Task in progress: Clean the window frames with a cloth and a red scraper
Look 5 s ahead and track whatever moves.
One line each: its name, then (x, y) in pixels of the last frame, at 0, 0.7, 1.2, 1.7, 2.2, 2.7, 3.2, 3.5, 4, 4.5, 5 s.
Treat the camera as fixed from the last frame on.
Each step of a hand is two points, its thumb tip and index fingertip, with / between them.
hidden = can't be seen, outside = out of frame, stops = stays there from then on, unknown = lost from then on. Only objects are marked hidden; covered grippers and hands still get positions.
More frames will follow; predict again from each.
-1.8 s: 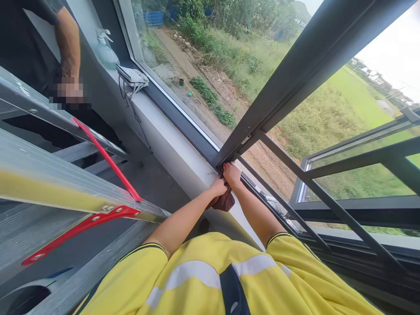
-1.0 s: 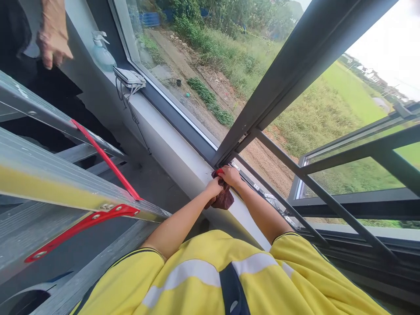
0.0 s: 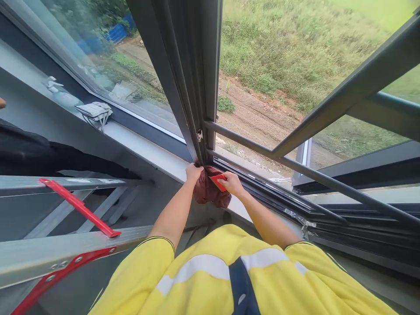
dark brown cloth: (210, 190) (205, 186) (188, 219) (191, 214) (210, 204) (195, 189) (201, 202) (202, 186) (207, 194) (217, 191) (208, 189)
red scraper: (219, 182) (220, 192) (199, 198) (173, 203) (184, 220) (195, 204) (218, 185) (222, 191) (221, 178) (223, 155) (214, 145)
left hand: (203, 168)/(201, 168) (203, 172)/(201, 172) (185, 196)/(180, 184) (169, 198)/(176, 196) (190, 214)/(184, 209) (191, 192)/(195, 194) (194, 183)/(189, 170) (189, 171)/(193, 176) (202, 172)/(205, 160) (222, 179)/(220, 162) (215, 172)/(213, 157)
right hand: (220, 180)/(219, 182) (220, 189)/(219, 189) (199, 189)/(198, 189) (191, 212)/(185, 193) (203, 178)/(205, 177) (195, 217)/(194, 193) (229, 180)/(225, 181) (232, 181)/(232, 177) (225, 187)/(230, 179) (223, 161)/(223, 160) (212, 149)/(213, 151)

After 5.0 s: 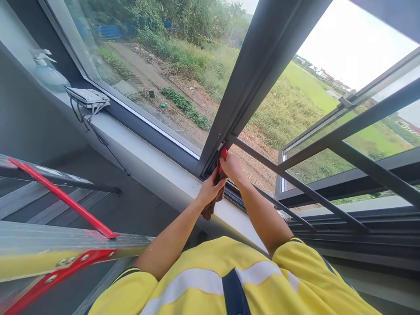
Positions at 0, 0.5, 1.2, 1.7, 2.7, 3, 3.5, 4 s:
dark brown cloth: (213, 194) (214, 187) (220, 185) (223, 186) (226, 197) (221, 216) (202, 242) outside
red scraper: (223, 156) (226, 155) (228, 157) (229, 157) (250, 193) (218, 193) (225, 221) (203, 270)
left hand: (224, 178)/(220, 166) (220, 175)/(219, 163) (226, 177)/(226, 167) (232, 183)/(233, 170) (214, 178)/(215, 174) (224, 225)/(213, 202) (205, 249)/(199, 226) unknown
right hand: (222, 159)/(221, 160) (224, 157)/(223, 158) (228, 159)/(228, 159) (232, 162)/(230, 161) (254, 194)/(247, 191) (235, 198)/(221, 196) (234, 215)/(230, 221) (217, 272)/(210, 267)

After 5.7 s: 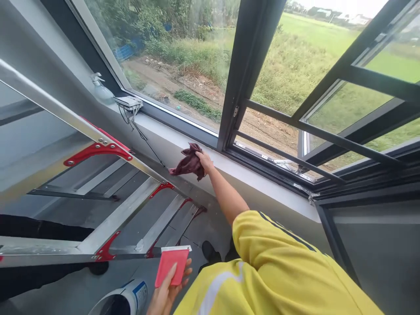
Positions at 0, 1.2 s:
dark brown cloth: (189, 163) (257, 165)
red scraper: (172, 266) (180, 222)
left hand: (178, 262)/(184, 256) (187, 224)/(190, 221)
right hand: (194, 152)/(192, 152) (249, 162)/(251, 165)

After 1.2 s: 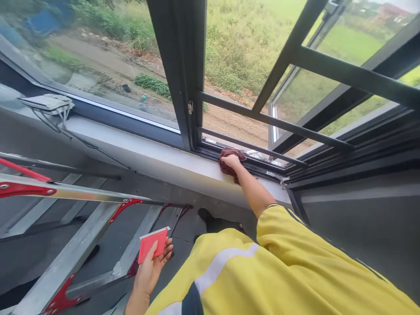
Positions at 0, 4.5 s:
dark brown cloth: (231, 161) outside
red scraper: (153, 245) outside
left hand: (161, 245)/(165, 239) outside
right hand: (222, 159)/(225, 162) outside

